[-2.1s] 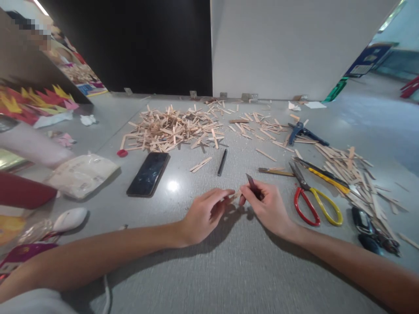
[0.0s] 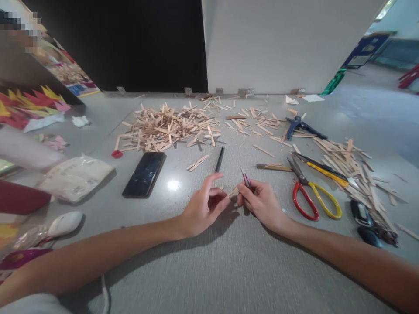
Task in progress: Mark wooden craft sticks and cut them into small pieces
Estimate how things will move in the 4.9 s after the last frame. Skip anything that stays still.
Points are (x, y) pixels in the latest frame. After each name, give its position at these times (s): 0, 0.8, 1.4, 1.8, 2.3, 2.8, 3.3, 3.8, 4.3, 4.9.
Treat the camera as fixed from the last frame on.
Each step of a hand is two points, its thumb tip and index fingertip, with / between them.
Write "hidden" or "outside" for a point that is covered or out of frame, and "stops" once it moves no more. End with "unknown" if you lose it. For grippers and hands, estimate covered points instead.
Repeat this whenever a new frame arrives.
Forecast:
pink and black utility knife: (247, 182) (244, 193) (244, 201) (239, 203) (250, 184) (250, 186) (250, 189) (246, 192) (254, 176) (251, 185)
wooden craft stick: (232, 194) (225, 189) (229, 198) (228, 204) (230, 190) (228, 195) (233, 199) (231, 202) (231, 187) (231, 194)
left hand: (228, 199)/(224, 177) (226, 196)/(220, 177) (235, 209)/(222, 177) (236, 210)/(224, 179) (232, 194)/(221, 175) (227, 193)/(224, 183) (226, 200)/(229, 190) (223, 201)/(233, 192) (221, 201)/(228, 200) (226, 193)/(225, 204)
right hand: (234, 183)/(240, 201) (233, 193)/(228, 192) (234, 197)/(230, 202) (235, 205)/(235, 203) (239, 185)/(237, 188) (237, 190)/(242, 202) (235, 195)/(247, 209) (235, 200)/(244, 212) (239, 182)/(248, 194) (237, 187)/(240, 198)

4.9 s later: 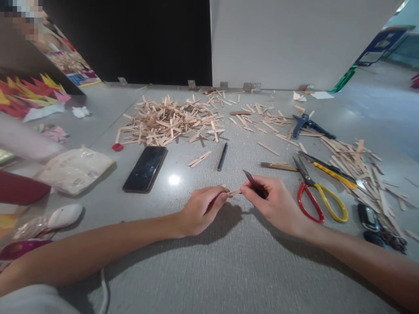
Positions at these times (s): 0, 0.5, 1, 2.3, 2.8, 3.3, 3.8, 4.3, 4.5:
pink and black utility knife: (255, 184) (241, 189) (240, 190) (248, 183) (252, 190) (246, 191) (256, 180) (248, 180) (250, 181)
wooden craft stick: (234, 193) (225, 181) (229, 182) (230, 188) (230, 184) (232, 186) (235, 186) (234, 189) (235, 190)
left hand: (229, 192)/(228, 203) (224, 185)/(223, 195) (223, 188)/(225, 196) (226, 189)/(228, 200) (226, 186)/(225, 200) (227, 189)/(228, 201) (228, 188)/(229, 201) (225, 190)/(228, 193) (225, 190)/(227, 195)
right hand: (240, 186)/(243, 197) (253, 194)/(237, 186) (260, 197)/(238, 183) (259, 184)/(244, 186) (248, 187)/(239, 195) (251, 193)/(237, 194) (247, 182)/(243, 186) (239, 184)/(246, 192) (240, 185)/(247, 194)

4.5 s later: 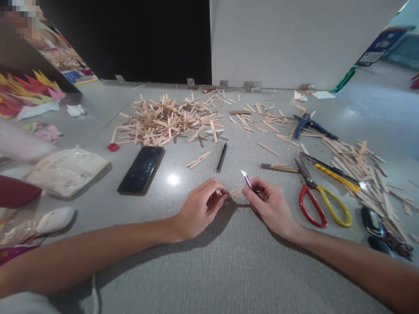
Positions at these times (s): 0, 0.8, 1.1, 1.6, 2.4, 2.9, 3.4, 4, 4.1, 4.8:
pink and black utility knife: (250, 184) (247, 188) (249, 183) (259, 177) (248, 180) (244, 199) (244, 197) (245, 193) (245, 194) (241, 197)
wooden craft stick: (234, 193) (233, 194) (233, 191) (234, 182) (208, 168) (223, 171) (228, 171) (224, 167) (225, 169) (225, 172)
left hand: (224, 193)/(226, 198) (225, 193)/(220, 203) (222, 191)/(223, 198) (220, 190)/(218, 191) (221, 175)/(216, 176) (225, 184)/(223, 195) (223, 182)/(222, 193) (219, 177)/(213, 193) (219, 179)/(213, 194) (218, 181)/(214, 195)
right hand: (240, 188)/(247, 197) (239, 192)/(243, 199) (240, 189)/(247, 198) (248, 180)/(255, 192) (245, 192)/(238, 176) (242, 203)/(228, 186) (242, 201)/(230, 183) (244, 199)/(237, 187) (244, 200)/(237, 187) (242, 202)/(229, 182)

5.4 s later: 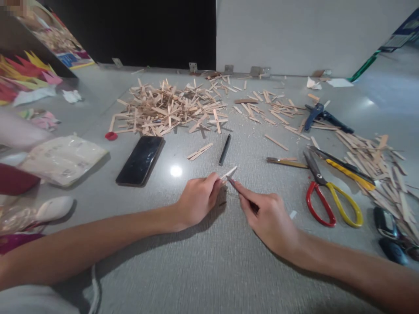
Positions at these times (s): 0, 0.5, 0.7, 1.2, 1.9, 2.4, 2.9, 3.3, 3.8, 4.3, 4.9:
pink and black utility knife: (241, 193) (240, 190) (241, 192) (243, 191) (248, 190) (246, 190) (238, 188) (238, 189) (240, 188) (239, 187) (288, 170)
wooden craft stick: (227, 174) (229, 175) (228, 175) (230, 170) (223, 161) (228, 163) (228, 172) (227, 173) (227, 173) (227, 172) (252, 183)
left hand: (219, 179)/(215, 192) (219, 180)/(214, 192) (219, 180)/(214, 192) (226, 177)/(222, 192) (224, 174)/(222, 182) (223, 178)/(224, 185) (221, 181)/(216, 192) (220, 181)/(216, 191) (218, 181)/(215, 191) (219, 180)/(215, 190) (226, 188)/(227, 204)
right hand: (243, 196)/(231, 182) (240, 194)/(228, 184) (239, 193)/(226, 184) (240, 192)/(227, 179) (245, 194)/(233, 178) (246, 194)/(234, 179) (247, 197)/(233, 182) (243, 197)/(231, 179) (240, 191)/(228, 180) (237, 188)/(224, 181) (271, 181)/(267, 182)

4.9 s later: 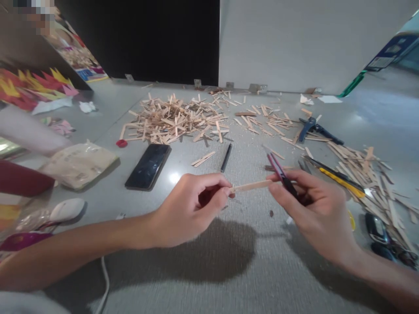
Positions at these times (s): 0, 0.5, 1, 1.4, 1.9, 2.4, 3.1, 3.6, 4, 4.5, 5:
pink and black utility knife: (282, 175) (279, 180) (276, 183) (266, 190) (259, 197) (258, 198) (278, 181) (280, 183) (279, 185) (284, 181) (286, 203)
wooden craft stick: (251, 186) (251, 194) (252, 196) (251, 201) (246, 207) (244, 208) (249, 197) (246, 197) (244, 190) (252, 206) (238, 178)
left hand: (229, 190)/(230, 205) (229, 196)/(231, 213) (230, 195)/(237, 199) (234, 202)/(238, 206) (231, 212)/(231, 220) (231, 208)/(230, 222) (225, 190)/(232, 195) (245, 205)/(244, 207) (250, 198)/(239, 198) (256, 206)/(264, 223) (238, 197)/(231, 209)
right hand: (267, 184)/(264, 185) (263, 190)/(270, 206) (260, 193)/(272, 212) (257, 197)/(267, 216) (250, 204)/(262, 222) (250, 205)/(260, 223) (265, 190)/(272, 206) (266, 191)/(276, 209) (266, 189)/(273, 207) (269, 188)/(269, 203) (288, 218)/(269, 185)

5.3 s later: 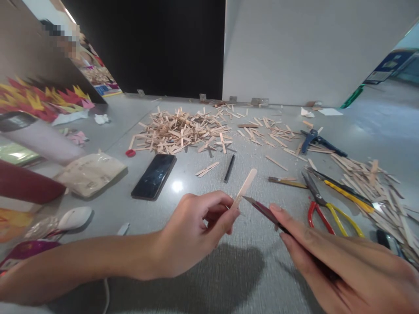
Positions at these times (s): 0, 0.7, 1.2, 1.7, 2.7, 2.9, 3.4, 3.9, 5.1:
pink and black utility knife: (282, 227) (273, 227) (271, 227) (263, 226) (277, 219) (276, 219) (272, 216) (284, 193) (279, 205)
wooden craft stick: (244, 188) (244, 188) (240, 187) (238, 189) (242, 186) (241, 183) (242, 184) (256, 202) (256, 212)
left hand: (240, 209)/(236, 224) (232, 210)/(232, 223) (236, 208)/(233, 221) (241, 203)/(235, 220) (255, 202)/(240, 215) (254, 199)/(239, 214) (252, 197)/(240, 215) (247, 209)/(243, 224) (236, 219)/(247, 217)
right hand: (292, 241)/(275, 205) (281, 242)/(263, 210) (272, 235)/(251, 209) (270, 234)/(251, 211) (275, 221)/(256, 198) (274, 221)/(253, 201) (276, 214)/(254, 199) (268, 195)/(265, 199) (267, 207)/(279, 229)

